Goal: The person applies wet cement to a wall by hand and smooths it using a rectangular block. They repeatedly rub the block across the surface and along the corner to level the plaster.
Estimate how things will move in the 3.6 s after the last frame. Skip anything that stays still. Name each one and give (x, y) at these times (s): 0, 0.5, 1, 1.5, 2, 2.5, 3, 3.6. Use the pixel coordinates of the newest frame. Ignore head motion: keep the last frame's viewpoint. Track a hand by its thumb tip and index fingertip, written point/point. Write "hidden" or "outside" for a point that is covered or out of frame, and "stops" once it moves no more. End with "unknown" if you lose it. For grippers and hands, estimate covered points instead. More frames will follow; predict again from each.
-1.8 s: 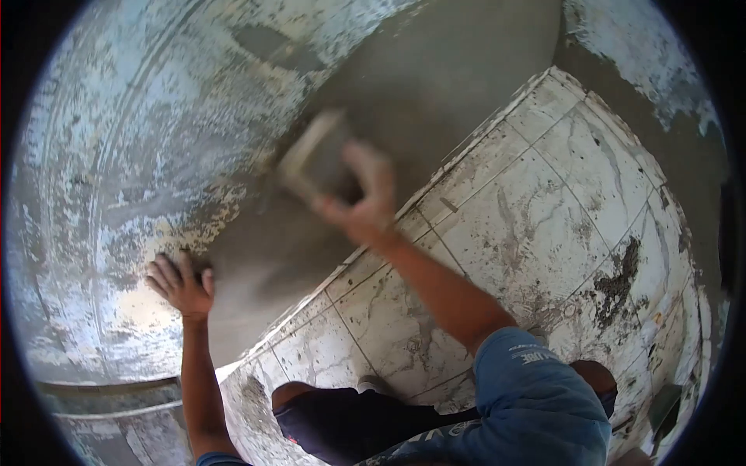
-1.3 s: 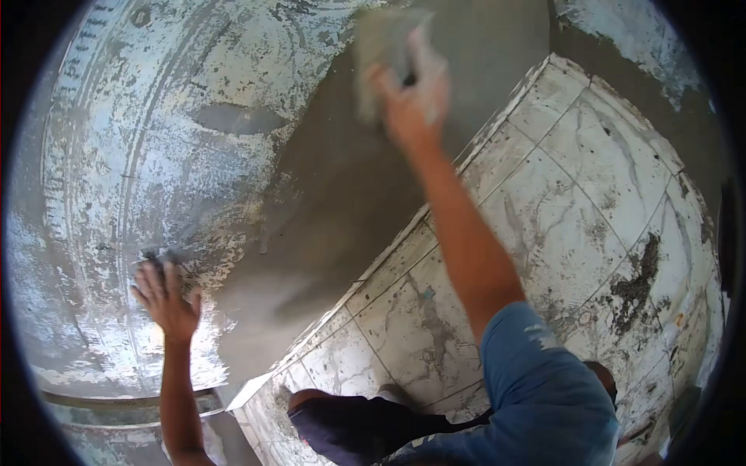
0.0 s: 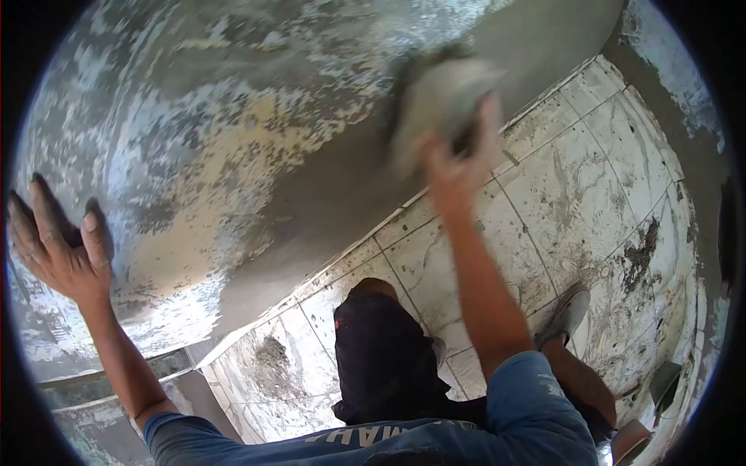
rectangular cement-coated smoothing block: (443, 111) (238, 314) (322, 187) (495, 81) (281, 284) (405, 115) (544, 39) (567, 68)
left hand: (85, 208)/(37, 177) (94, 213)/(57, 191) (103, 217)/(63, 193) (107, 223)/(61, 192) (113, 224)/(59, 192) (116, 221)/(55, 188) unknown
right hand: (416, 148)/(452, 109) (255, 325)/(238, 303) (297, 227)/(327, 187) (493, 88)/(527, 75) (285, 307)/(308, 260) (377, 160)/(418, 121) (560, 29)/(582, 31) (558, 80)/(582, 70)

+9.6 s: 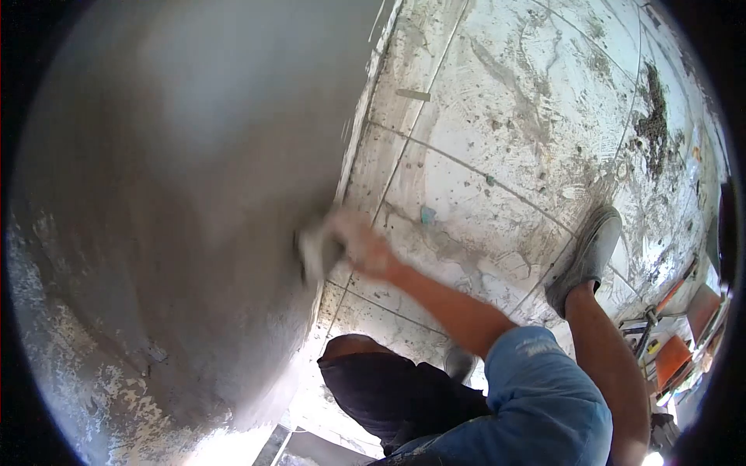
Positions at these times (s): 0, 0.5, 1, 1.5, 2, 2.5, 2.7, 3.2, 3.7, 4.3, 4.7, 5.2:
rectangular cement-coated smoothing block: hidden hidden (310, 302) (294, 114) (282, 118) (251, 366) (253, 346) (112, 163) (133, 265) (290, 409) (321, 396) (673, 206)

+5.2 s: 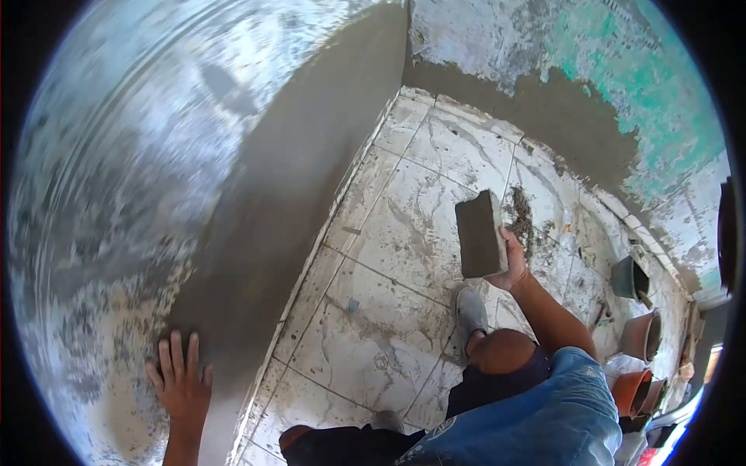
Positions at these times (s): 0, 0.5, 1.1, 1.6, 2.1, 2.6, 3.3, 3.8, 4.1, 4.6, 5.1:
rectangular cement-coated smoothing block: (480, 235) (427, 152) (406, 49) (334, 114) (356, 45) (392, 30) (404, 28) (396, 26) (405, 26) (411, 32) (400, 93)
left hand: (204, 367)/(191, 337) (158, 127)/(172, 47) outside outside unknown
right hand: (502, 227)/(473, 225) (437, 141)/(417, 146) (412, 47)/(426, 44) (339, 135)/(342, 105) (355, 65)/(364, 41) (394, 27)/(408, 19) (408, 21)/(419, 16) (393, 44)/(405, 31) (406, 26)/(417, 25) (405, 39)/(418, 31) (403, 90)/(408, 93)

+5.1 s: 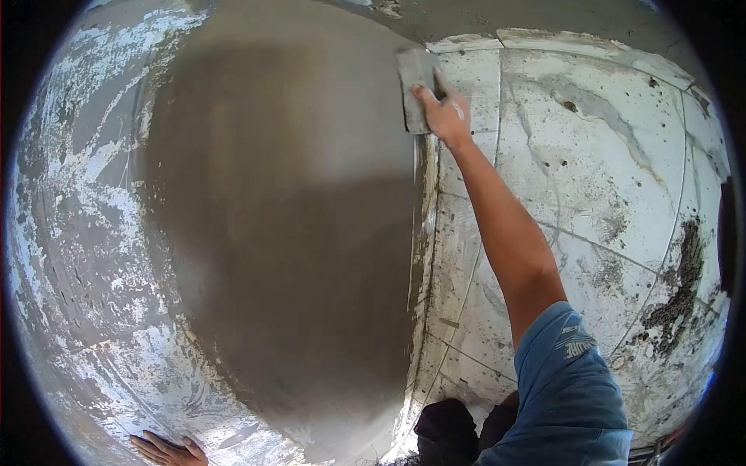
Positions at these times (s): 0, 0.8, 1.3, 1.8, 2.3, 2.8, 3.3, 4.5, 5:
rectangular cement-coated smoothing block: (418, 90) (426, 216) (411, 274) (412, 113) (433, 206) (422, 79) (378, 150) (354, 116) (386, 402)
left hand: (186, 435)/(143, 431) (186, 435)/(144, 431) (187, 434)/(145, 430) (183, 438)/(144, 430) (187, 435)/(143, 431) (186, 434)/(143, 430) (185, 434)/(143, 431) (181, 436)/(143, 429) (170, 432)/(154, 426)
right hand: (416, 88)/(435, 69) (428, 228)/(444, 187) (410, 295)/(427, 258) (415, 118)/(426, 86) (434, 218)/(448, 179) (420, 74)/(438, 60) (383, 179)/(397, 123) (362, 116)/(368, 54) (401, 408)/(385, 403)

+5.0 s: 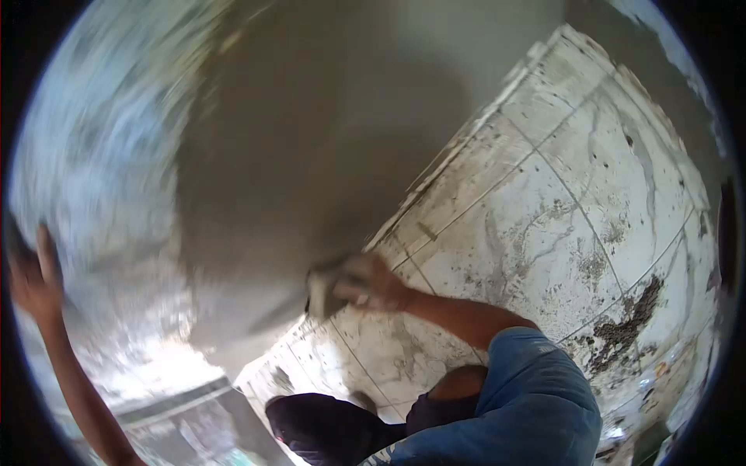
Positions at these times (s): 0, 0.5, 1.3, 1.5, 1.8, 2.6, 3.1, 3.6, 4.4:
rectangular cement-coated smoothing block: (335, 288) (431, 61) (264, 342) (258, 288) (236, 349) (346, 255) (292, 340) (299, 307) (229, 332)
left hand: (36, 237)/(22, 221) (129, 374)/(116, 376) (169, 374)/(153, 373) (174, 376)/(156, 376) (173, 377)/(154, 379) (159, 373)/(149, 375) (164, 373)/(155, 377) (161, 369)/(156, 371) (170, 363)/(159, 363)
right hand: (348, 304)/(337, 288) (419, 75)/(468, 26) (263, 352)/(263, 343) (255, 307)/(263, 287) (241, 361)/(239, 349) (337, 270)/(365, 244) (292, 350)/(301, 335) (302, 317)/(307, 309) (224, 346)/(230, 331)

